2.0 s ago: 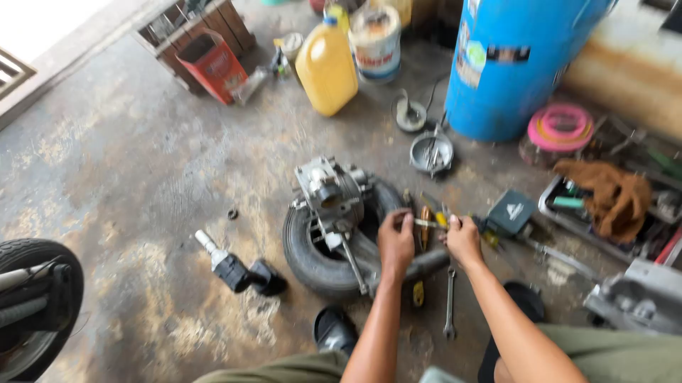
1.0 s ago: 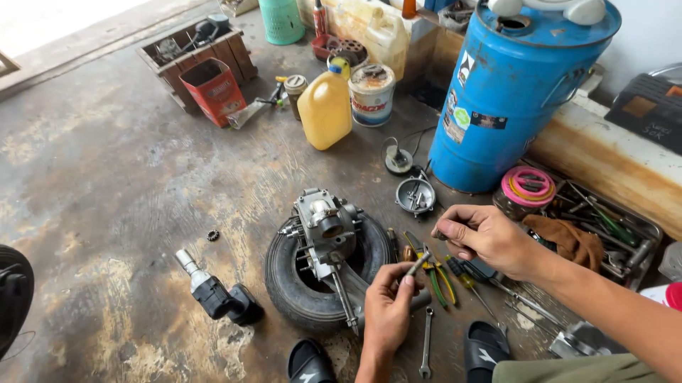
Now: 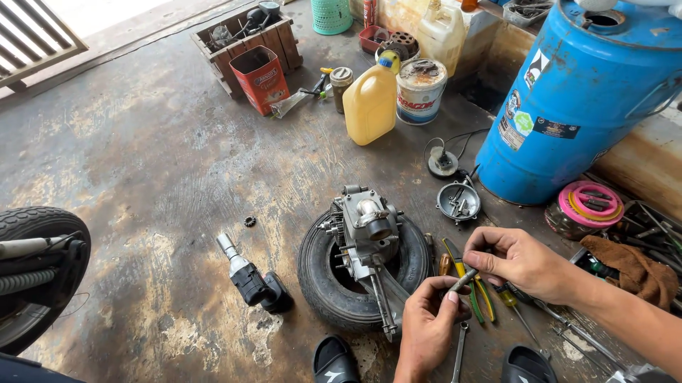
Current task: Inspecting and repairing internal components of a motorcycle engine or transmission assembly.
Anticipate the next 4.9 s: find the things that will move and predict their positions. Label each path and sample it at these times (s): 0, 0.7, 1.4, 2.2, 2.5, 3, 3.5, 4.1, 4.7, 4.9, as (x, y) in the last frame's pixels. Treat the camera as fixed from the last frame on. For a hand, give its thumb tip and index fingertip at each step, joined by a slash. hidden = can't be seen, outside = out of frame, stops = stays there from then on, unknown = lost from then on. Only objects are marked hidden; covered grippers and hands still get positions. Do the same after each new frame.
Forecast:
threaded metal stud: (461, 282) (461, 284) (452, 288) (456, 285) (454, 286) (456, 290) (458, 288) (452, 294) (459, 293) (458, 291)
small hex nut: (474, 270) (470, 275) (457, 285) (463, 281) (463, 281) (465, 284) (473, 280) (463, 287) stops
right hand: (469, 261)/(471, 266) (474, 269)/(472, 274) (461, 282)/(454, 277) (483, 268)/(468, 256) (484, 285)/(467, 277) (478, 291)/(467, 281) (490, 284)/(478, 274) (474, 287)/(473, 283) (477, 290)/(473, 279) (474, 292)/(471, 277)

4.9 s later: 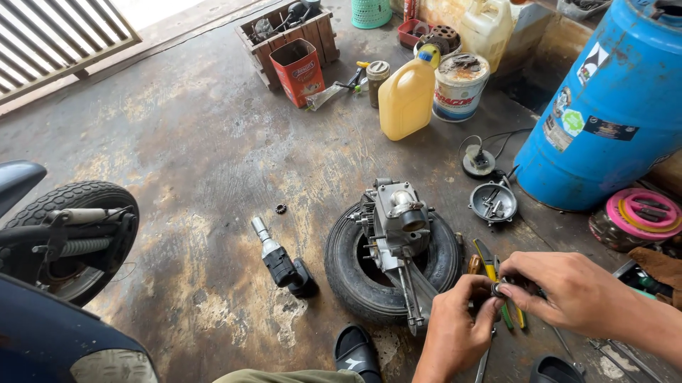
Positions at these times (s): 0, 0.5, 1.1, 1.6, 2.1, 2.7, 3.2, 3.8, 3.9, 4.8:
threaded metal stud: (491, 292) (486, 289) (477, 288) (480, 291) (487, 297) (498, 301) stops
small hex nut: (498, 288) (491, 285) (486, 287) (487, 289) (495, 296) (505, 301) (502, 301) stops
left hand: (494, 306)/(492, 291) (488, 301)/(494, 289) (473, 304)/(480, 288) (470, 306)/(481, 293) (474, 309)/(483, 296) (486, 312)/(497, 296) (488, 310)/(495, 295) (492, 311)/(499, 299) stops
right hand: (509, 294)/(506, 279) (509, 288)/(492, 272) (513, 308)/(506, 295) (524, 308)/(487, 266) (506, 306)/(504, 288) (510, 313)/(520, 298) (512, 298)/(539, 305) (510, 312)/(522, 292) (510, 305)/(529, 300) (516, 309)/(515, 292)

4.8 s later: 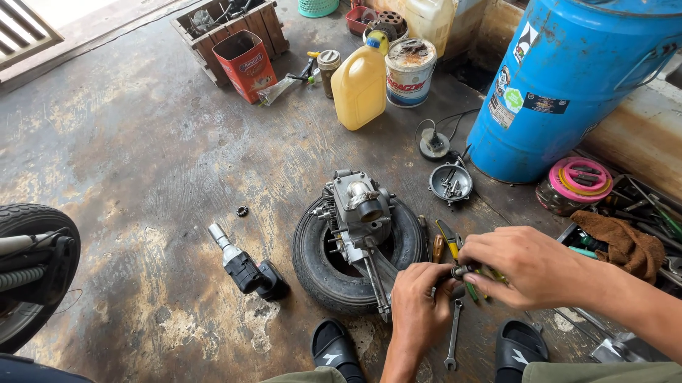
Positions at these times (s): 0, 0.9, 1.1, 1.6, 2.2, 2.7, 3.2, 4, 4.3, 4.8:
right hand: (473, 280)/(471, 264) (467, 278)/(470, 257) (463, 269)/(476, 259) (482, 277)/(466, 260) (477, 277)/(466, 261) (477, 280)/(464, 262) (483, 285)/(461, 263) (479, 280)/(467, 264) (474, 280)/(470, 263) (480, 272)/(471, 257)

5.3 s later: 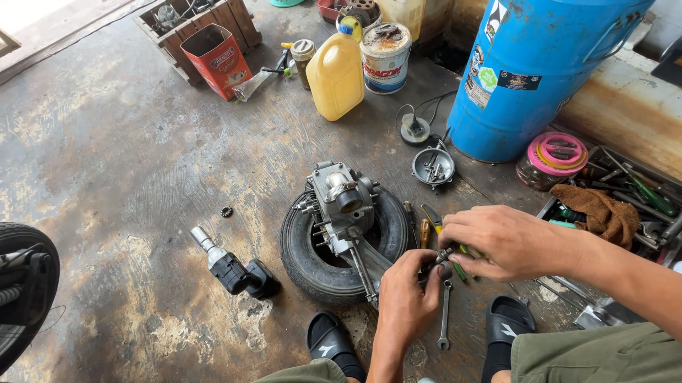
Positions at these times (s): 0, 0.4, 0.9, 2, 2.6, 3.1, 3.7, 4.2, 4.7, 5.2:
threaded metal stud: (437, 261) (440, 263) (434, 254) (426, 259) (426, 263) (431, 267) (442, 253) (419, 248) (396, 232) (387, 223)
small hex nut: (443, 255) (444, 259) (445, 247) (442, 253) (437, 258) (445, 263) (457, 249) (431, 244) (409, 225) (403, 218)
silver combination wrench: (444, 315) (444, 315) (444, 315) (444, 315) (444, 315) (444, 315) (440, 320) (458, 287) (447, 172) (442, 154)
left hand: (436, 272)/(436, 260) (441, 277)/(437, 264) (433, 263)/(431, 252) (428, 267)/(422, 258) (428, 271)/(424, 262) (433, 276)/(430, 267) (439, 264)/(436, 254) (415, 258)/(412, 249) (396, 244)/(389, 236) (384, 239)/(381, 224)
right hand: (458, 260)/(447, 245) (459, 262)/(451, 246) (462, 251)/(456, 235) (449, 244)/(449, 241) (448, 268)/(446, 248) (452, 256)/(472, 256) (438, 312)/(451, 318) (445, 271)/(460, 287) (443, 181)/(439, 185) (434, 167)/(422, 173)

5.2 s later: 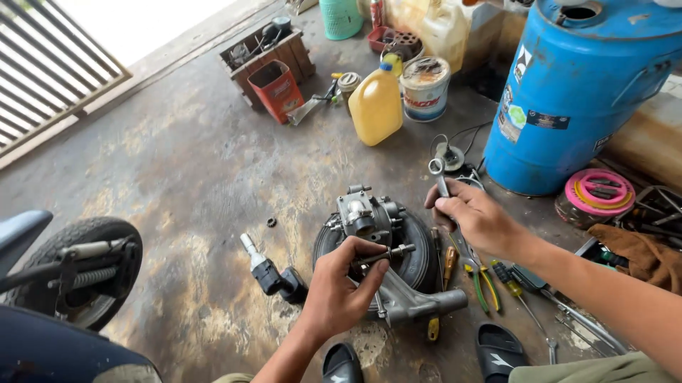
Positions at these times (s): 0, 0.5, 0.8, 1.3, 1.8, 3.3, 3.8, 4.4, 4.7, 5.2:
silver combination wrench: (445, 194) (431, 231) (438, 231) (438, 239) (429, 254) (421, 256) (422, 260) (422, 257) (425, 259) (428, 273)
left hand: (383, 267)/(382, 253) (376, 266)/(377, 249) (368, 266)/(376, 248) (382, 261)/(378, 245) (382, 261)/(376, 247) (385, 263)/(384, 255) (384, 268)/(396, 267) (391, 269)/(392, 264) (385, 268)/(394, 266) (390, 274)/(389, 265)
right hand: (442, 204)/(431, 209) (416, 255)/(414, 254) (419, 254)/(416, 250) (420, 250)/(411, 248) (417, 263)/(401, 218) (414, 260)/(391, 224) (416, 259)/(391, 230) (413, 259)/(397, 234) (415, 261)/(401, 227) (412, 267)/(400, 249)

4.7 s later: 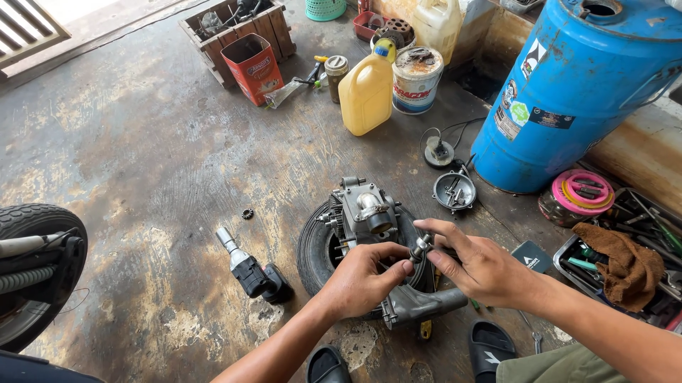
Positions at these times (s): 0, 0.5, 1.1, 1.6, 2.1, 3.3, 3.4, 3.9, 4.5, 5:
small hex nut: (422, 246) (424, 254) (423, 256) (422, 257) (422, 259) (421, 260) (422, 258) stops
silver combination wrench: (442, 256) (446, 271) (444, 276) stops
left hand: (406, 267)/(412, 264) (411, 273)/(406, 263) (409, 276)/(406, 262) (408, 274)/(402, 264) (407, 276)/(404, 265) (403, 275)/(395, 266) (401, 270)/(392, 257) (400, 272)/(401, 259) (396, 267)/(403, 256) (405, 269)/(395, 254)
right hand: (435, 259)/(420, 222) (433, 266)/(419, 246) (432, 268)/(419, 249) (432, 268)/(419, 250) (433, 270)/(417, 254) (431, 269)/(419, 256) (431, 268)/(419, 252) stops

